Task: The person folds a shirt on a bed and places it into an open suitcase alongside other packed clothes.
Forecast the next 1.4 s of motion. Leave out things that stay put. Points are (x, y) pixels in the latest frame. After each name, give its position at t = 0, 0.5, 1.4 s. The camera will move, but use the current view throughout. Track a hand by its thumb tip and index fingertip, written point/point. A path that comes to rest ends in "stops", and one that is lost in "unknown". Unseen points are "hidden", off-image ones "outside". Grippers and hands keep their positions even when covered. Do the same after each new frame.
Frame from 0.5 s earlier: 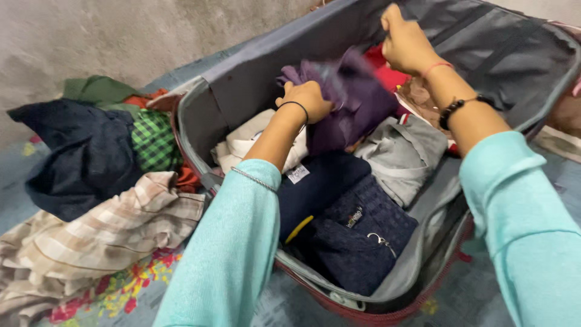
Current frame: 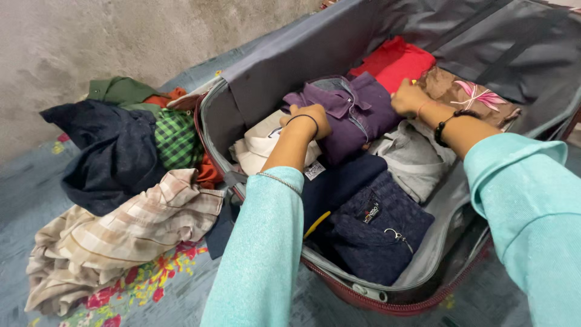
purple collared shirt: (347, 114) (344, 114) (354, 102)
left hand: (322, 131)/(320, 122) (331, 132)/(317, 125) (326, 152)/(316, 112)
right hand: (391, 92)/(406, 82) (380, 93)/(393, 94) (384, 86)/(385, 70)

